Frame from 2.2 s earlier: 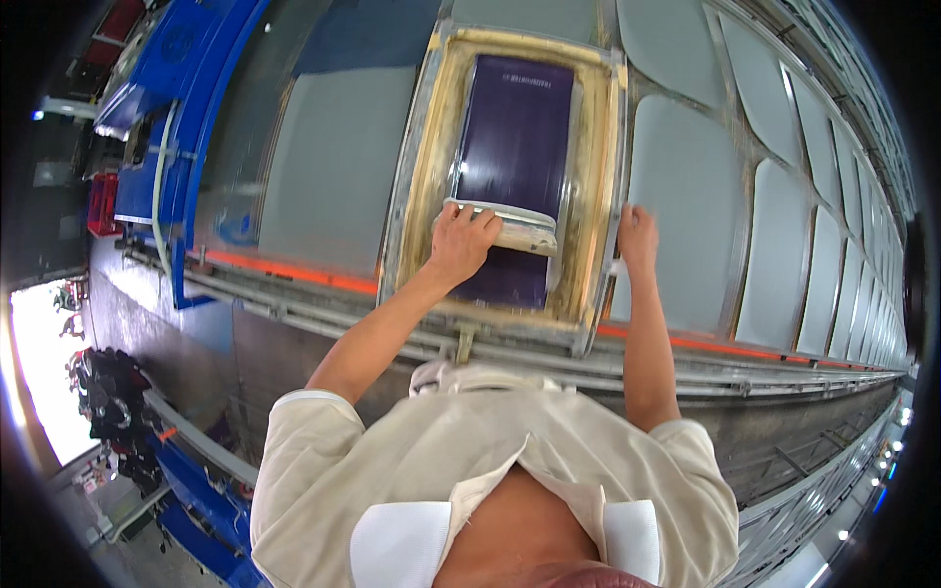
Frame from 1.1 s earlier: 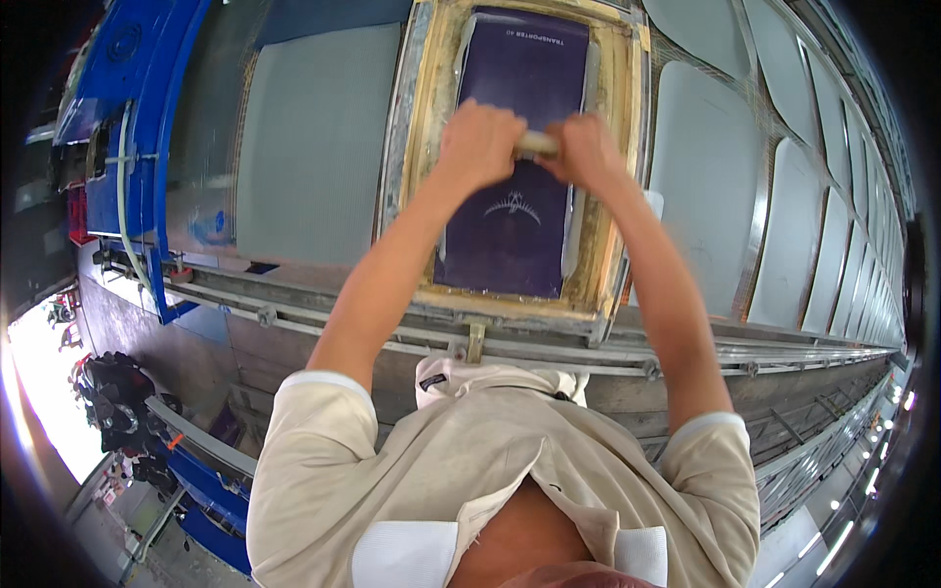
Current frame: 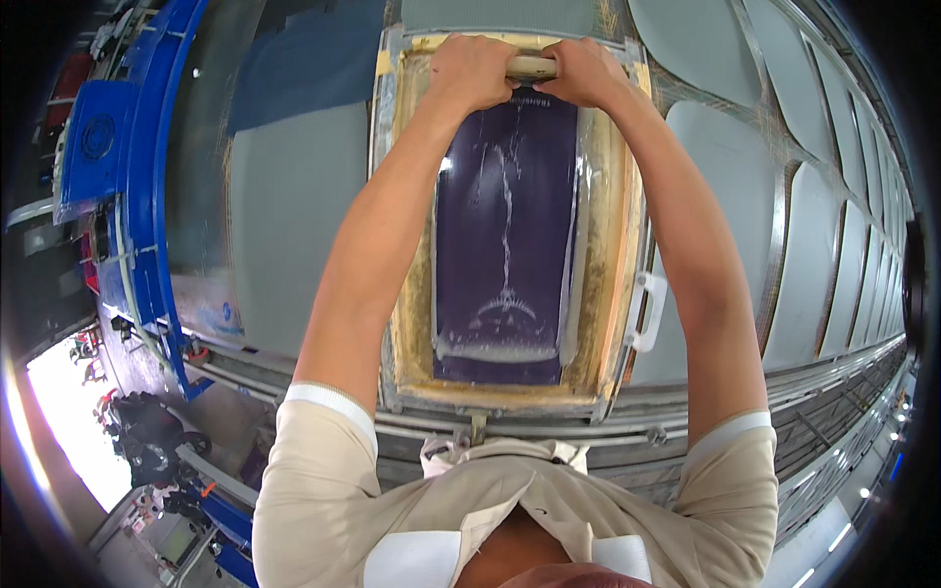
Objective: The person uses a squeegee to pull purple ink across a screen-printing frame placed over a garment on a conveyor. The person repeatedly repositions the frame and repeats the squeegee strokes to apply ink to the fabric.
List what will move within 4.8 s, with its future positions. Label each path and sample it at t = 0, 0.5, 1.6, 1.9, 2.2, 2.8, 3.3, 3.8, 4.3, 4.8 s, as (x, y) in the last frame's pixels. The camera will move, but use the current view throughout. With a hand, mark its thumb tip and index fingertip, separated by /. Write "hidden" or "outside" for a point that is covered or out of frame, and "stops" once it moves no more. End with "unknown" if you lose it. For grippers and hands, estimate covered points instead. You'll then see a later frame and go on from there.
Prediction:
wooden screen-printing frame with purple mesh: (507, 223) (507, 223) (367, 212) (295, 227) (308, 227) (311, 218) stops
wooden-handled squeegee: (522, 68) (516, 345) (374, 335) (305, 356) (310, 355) (298, 104) (300, 145) (317, 322) (309, 69) (301, 197)
left hand: (510, 85)/(500, 71) (495, 348)/(499, 338) (359, 343)/(360, 331) (300, 364)/(298, 357) (299, 359)/(300, 352) (292, 117)/(293, 103) (293, 160)/(291, 148) (302, 324)/(303, 314) (299, 92)/(296, 79) (291, 212)/(288, 199)
right hand: (541, 89)/(550, 68) (531, 351)/(539, 327) (525, 207)/(540, 202) (434, 211)/(454, 205) (442, 217)/(458, 213) (306, 116)/(321, 81) (319, 157)/(327, 139) (330, 330)/(331, 315) (325, 87)/(335, 62) (320, 207)/(325, 187)

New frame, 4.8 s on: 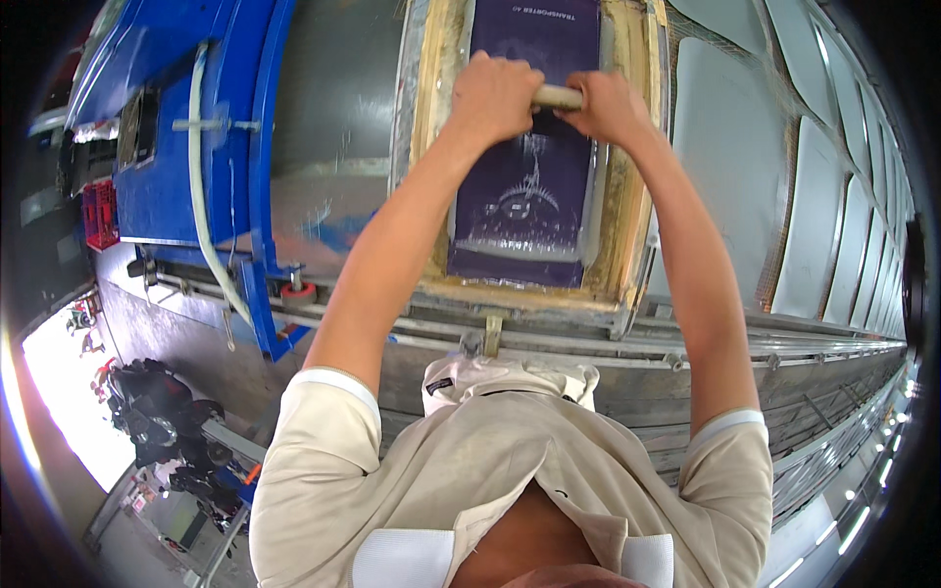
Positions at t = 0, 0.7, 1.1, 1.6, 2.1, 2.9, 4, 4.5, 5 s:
wooden screen-printing frame with purple mesh: (528, 125) (528, 123) (531, 122) (529, 113) (531, 122) (576, 113) (145, 358) (127, 345) (91, 209)
wooden-handled squeegee: (543, 96) (525, 251) (512, 293) (540, 100) outside (499, 204) (179, 410) (150, 391) (95, 257)
left hand: (528, 109)/(526, 93) (498, 261)/(504, 246) (492, 297)/(504, 288) (508, 103)/(530, 88) (536, 2)/outside (462, 208)/(434, 193) (177, 422)/(183, 412) (144, 400)/(151, 390) (88, 264)/(96, 255)
right hand: (564, 113)/(572, 94) (665, 148)/(681, 144) (675, 153)/(681, 152) (677, 168)/(681, 172) (676, 173)/(678, 178) (710, 165)/(723, 149) (125, 316)/(128, 302) (102, 310)/(106, 299) (84, 182)/(92, 173)

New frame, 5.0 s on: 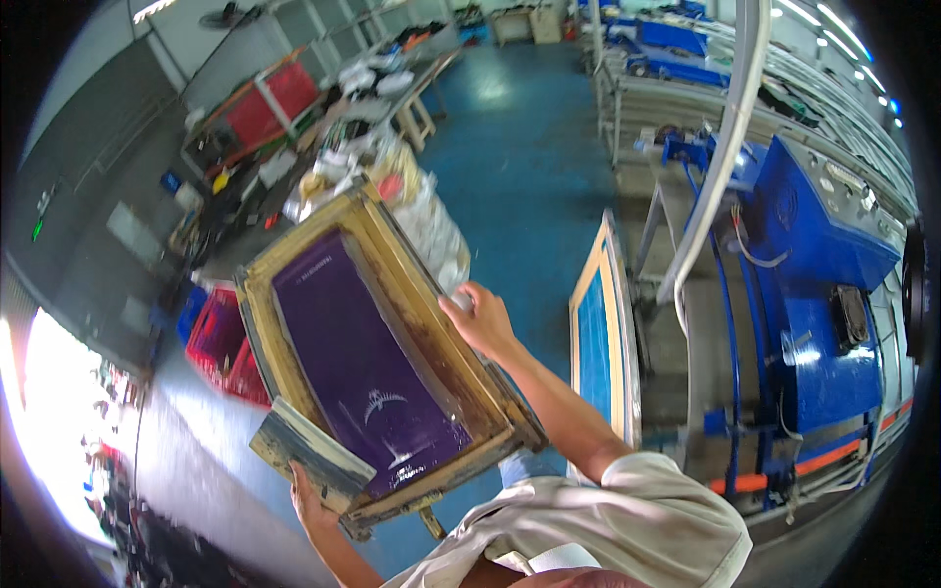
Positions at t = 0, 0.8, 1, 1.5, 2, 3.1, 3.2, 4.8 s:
wooden screen-printing frame with purple mesh: (368, 360) (534, 96) (581, 78) (663, 64) (757, 107) (857, 255) stops
wooden-handled squeegee: (312, 456) (468, 114) (521, 82) (611, 55) (723, 84) (863, 237) (863, 236) (844, 234)
left hand: (291, 460)/(307, 450) (460, 101)/(465, 113) (514, 70)/(520, 82) (606, 43)/(612, 56) (721, 74)/(725, 87) (867, 233)/(863, 243) (867, 232)/(862, 242) (849, 239)/(844, 235)
right hand: (442, 297)/(457, 296) (590, 97)/(599, 107) (632, 88)/(640, 100) (698, 83)/(705, 94) (786, 128)/(788, 141) (840, 255)/(835, 261) (839, 255)/(835, 260) (850, 111)/(855, 112)

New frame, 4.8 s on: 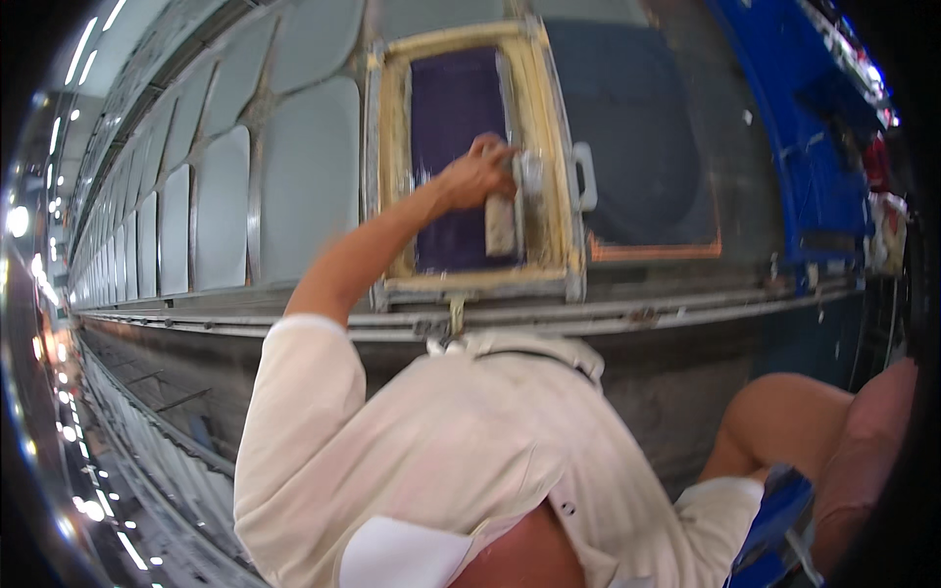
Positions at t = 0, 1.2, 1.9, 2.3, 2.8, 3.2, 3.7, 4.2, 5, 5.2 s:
wooden-handled squeegee: (500, 206) (443, 212) (426, 140) (389, 88) (456, 113) (465, 54) (464, 116) (466, 253) (462, 59) (463, 91)
left hand: (490, 190)/(509, 201) (449, 234)/(436, 235) (425, 163)/(416, 162) (393, 99)/(383, 98) (437, 122)/(440, 112) (447, 64)/(449, 53) (440, 122)/(440, 113) (432, 266)/(438, 249) (441, 72)/(436, 66) (441, 99)/(438, 94)
right hand: (812, 462)/(842, 448) (643, 253)/(646, 237) (609, 303)/(620, 287) (608, 312)/(619, 296) (562, 159)/(568, 134) (485, 66)/(495, 55) (497, 122)/(501, 110) (504, 265)/(502, 246) (491, 70)/(497, 59) (494, 101)/(499, 90)

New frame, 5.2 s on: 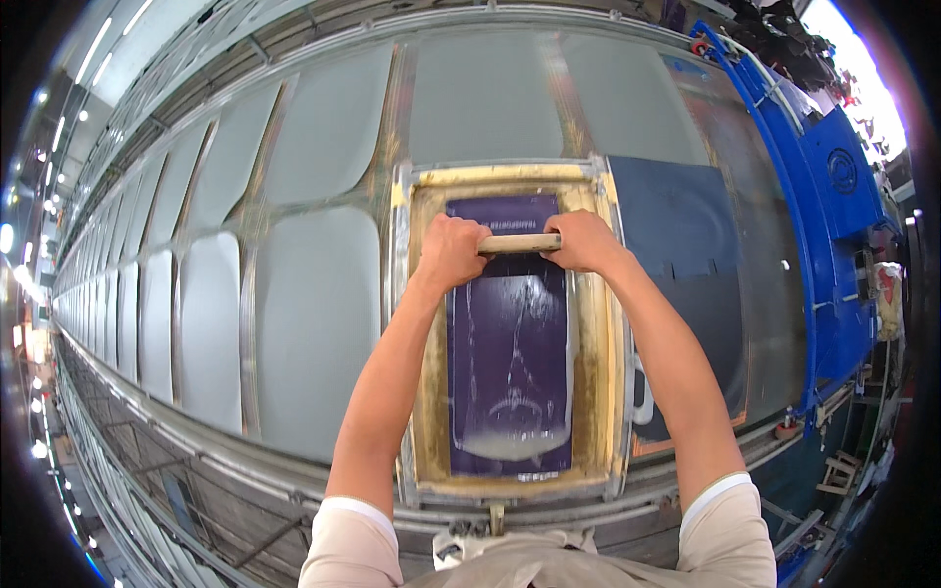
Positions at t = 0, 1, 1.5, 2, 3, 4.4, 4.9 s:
wooden screen-printing frame with purple mesh: (509, 332) (513, 324) (374, 324) (333, 332) stops
wooden-handled squeegee: (513, 244) (526, 436) (381, 433) (328, 470) (327, 207) (331, 205) (326, 339)
left hand: (488, 254)/(485, 248) (505, 440)/(508, 433) (362, 441)/(361, 427) (314, 470)/(316, 461) (314, 222)/(306, 214) (316, 222)/(311, 209) (310, 348)/(306, 338)
right hand: (548, 259)/(553, 242) (645, 319)/(648, 328) (504, 328)/(514, 329) (443, 334)/(453, 337) (343, 220)/(355, 201) (349, 217)/(360, 200) (351, 350)/(353, 335)

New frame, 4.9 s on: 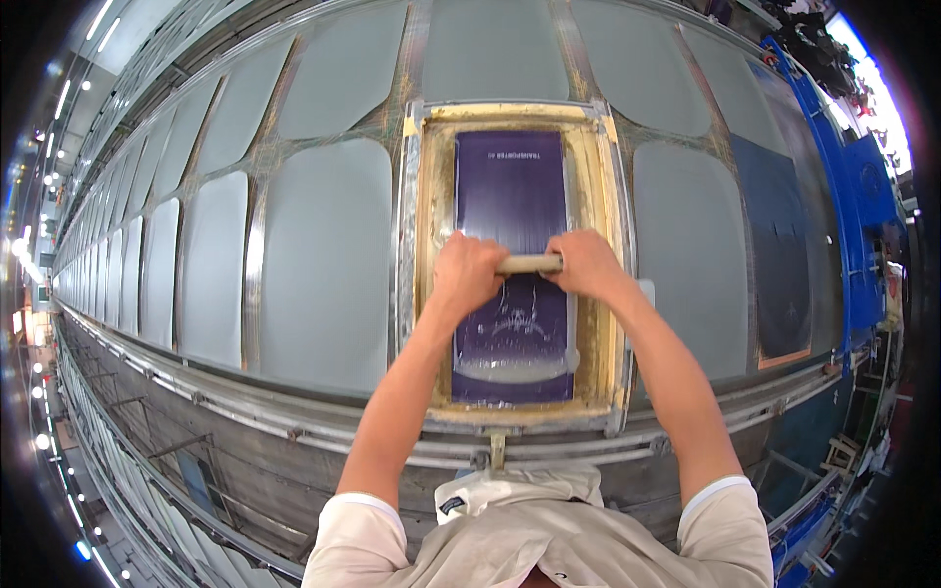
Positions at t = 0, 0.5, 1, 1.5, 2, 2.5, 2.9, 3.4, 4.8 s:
wooden screen-printing frame with purple mesh: (512, 265) (512, 265) (514, 254) (335, 254) (357, 262) (347, 263) stops
wooden-handled squeegee: (522, 265) (520, 365) (519, 371) (323, 385) (328, 335) (337, 157) (339, 176) (336, 358) (336, 362)
left hand: (500, 276)/(499, 263) (492, 377)/(502, 361) (492, 384)/(497, 373) (308, 394)/(307, 383) (309, 340)/(313, 329) (325, 172)/(323, 160) (325, 187)/(323, 180) (316, 366)/(316, 355) (319, 371)/(320, 358)
right hand: (549, 276)/(553, 260) (637, 253)/(649, 252) (651, 251)/(656, 261) (446, 257)/(458, 262) (449, 272)/(461, 278) (346, 166)/(358, 143) (359, 188)/(367, 176) (361, 371)/(358, 355) (351, 339)/(369, 315)

